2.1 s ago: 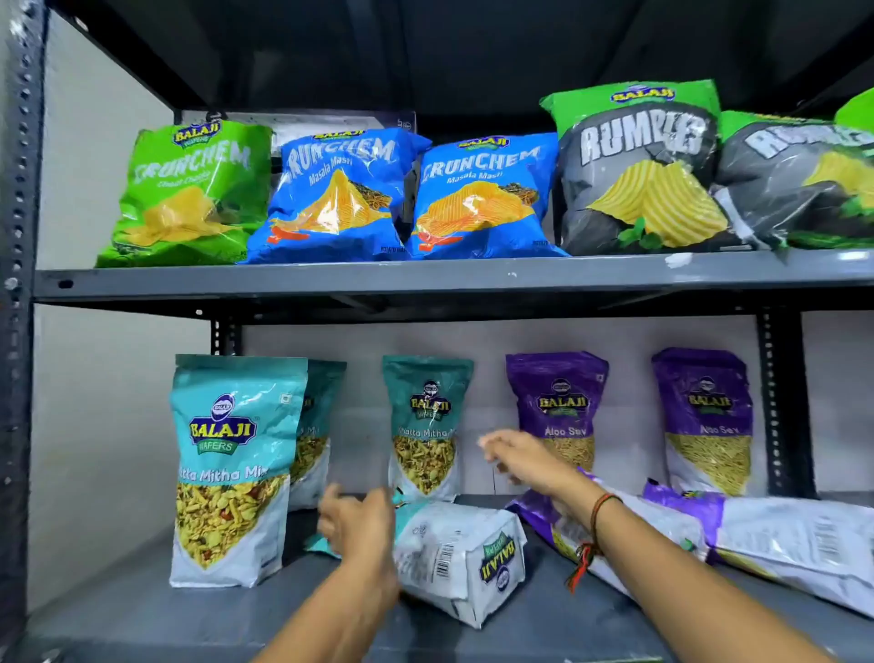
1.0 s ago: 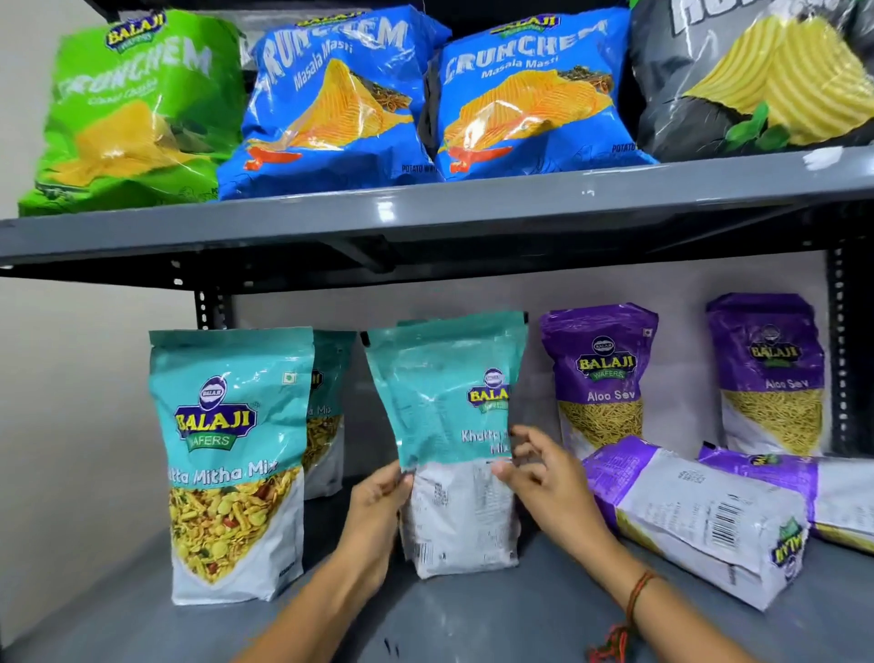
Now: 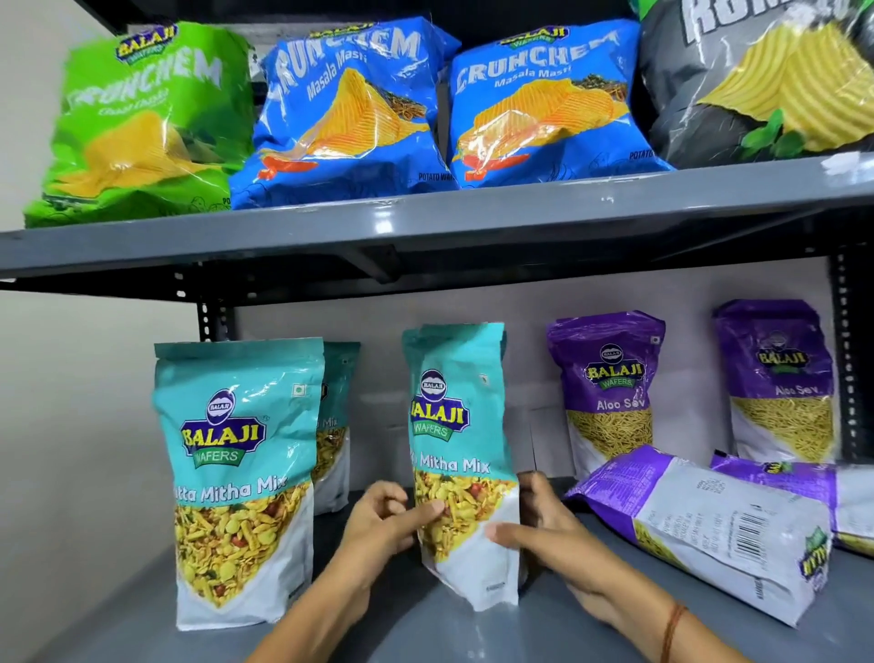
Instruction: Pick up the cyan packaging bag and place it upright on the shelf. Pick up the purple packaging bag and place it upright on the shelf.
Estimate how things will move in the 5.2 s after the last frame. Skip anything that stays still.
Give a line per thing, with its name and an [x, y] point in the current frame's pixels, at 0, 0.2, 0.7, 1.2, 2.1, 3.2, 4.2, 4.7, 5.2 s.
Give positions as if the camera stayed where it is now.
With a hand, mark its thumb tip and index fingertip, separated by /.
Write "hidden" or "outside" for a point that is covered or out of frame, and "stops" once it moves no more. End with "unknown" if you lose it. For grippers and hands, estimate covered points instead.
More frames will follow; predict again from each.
cyan Balaji Khatta Mitha Mix bag: [462, 462] [464, 455] [457, 458] [440, 458] stops
purple Balaji Aloo Sev bag: [706, 530] [706, 530] [706, 530] [706, 530] [659, 433] [662, 452] [657, 449] [644, 450] [644, 450]
purple Balaji Aloo Sev bag: [817, 495] [817, 495] [817, 495] [817, 495] [817, 495] [817, 495] [817, 495] [817, 495] [759, 468]
left hand: [445, 514]/[417, 507] [453, 528]/[432, 488] [464, 543]/[415, 495] [685, 557]/[627, 523] [634, 470]/[647, 440] [661, 501]/[655, 504] [686, 492]/[637, 464] outside outside/[844, 462]
right hand: [484, 536]/[499, 492] [504, 524]/[497, 488] [514, 518]/[498, 488] [716, 431]/[701, 414] [717, 452]/[711, 430] [737, 535]/[715, 479] [744, 513]/[729, 436] outside outside

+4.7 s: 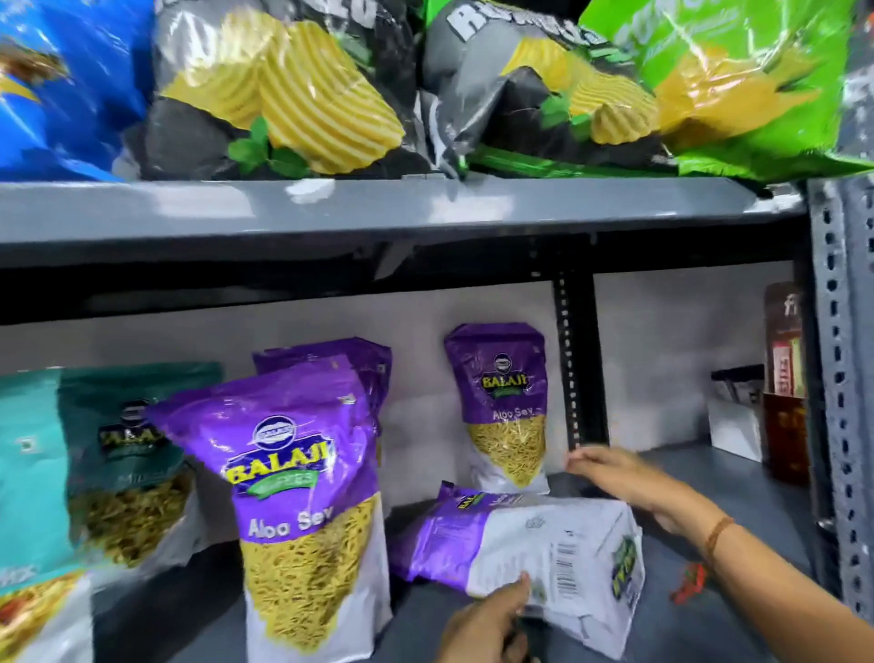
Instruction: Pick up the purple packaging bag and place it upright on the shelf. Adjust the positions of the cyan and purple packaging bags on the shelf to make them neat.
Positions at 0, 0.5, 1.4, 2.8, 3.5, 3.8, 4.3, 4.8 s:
purple Balaji Aloo Sev bag: [298, 513] [298, 513] [298, 513] [298, 513] [298, 513] [298, 513] [322, 507] [346, 502]
purple Balaji Aloo Sev bag: [526, 558] [539, 480] [545, 452] [544, 442] [557, 453] [550, 459] stops
left hand: [511, 600]/[508, 633] [513, 549]/[500, 497] [479, 482]/[515, 493] [534, 524]/[489, 484] [566, 562]/[529, 524] [495, 505]/[443, 458] outside/[237, 556] [329, 652]/[311, 576]
right hand: [562, 469]/[558, 479] [587, 470]/[569, 476] [561, 552]/[580, 482] [582, 525]/[572, 466] [605, 558]/[584, 488] [550, 505]/[603, 404] [340, 645]/[373, 535] [354, 654]/[394, 532]

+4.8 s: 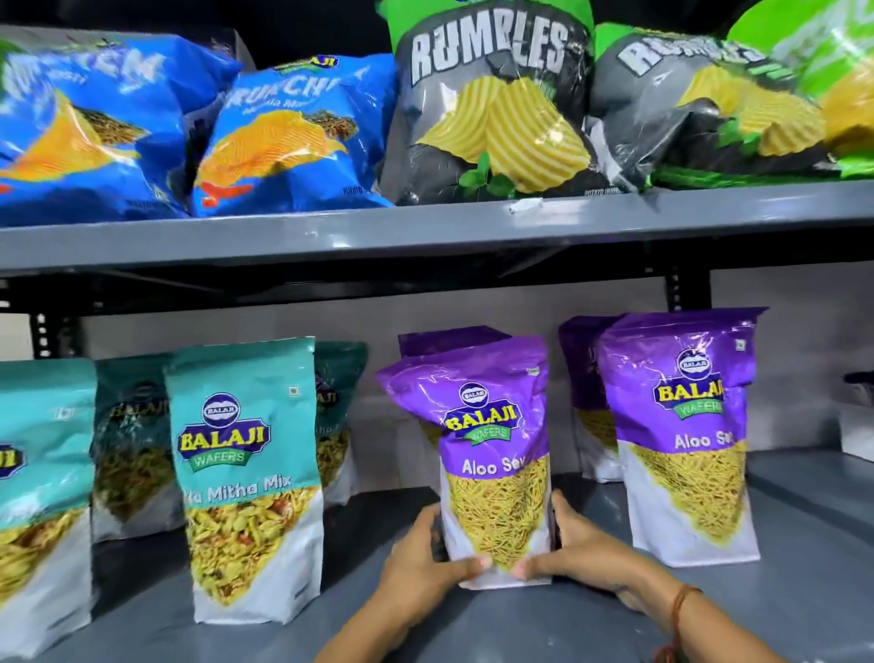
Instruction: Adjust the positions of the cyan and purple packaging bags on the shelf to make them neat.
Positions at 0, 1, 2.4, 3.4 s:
left hand: [492, 571]/[464, 516] [375, 546]/[353, 477] outside outside
right hand: [510, 576]/[525, 493] [460, 496]/[529, 433] [105, 581]/[138, 504] outside/[111, 539]

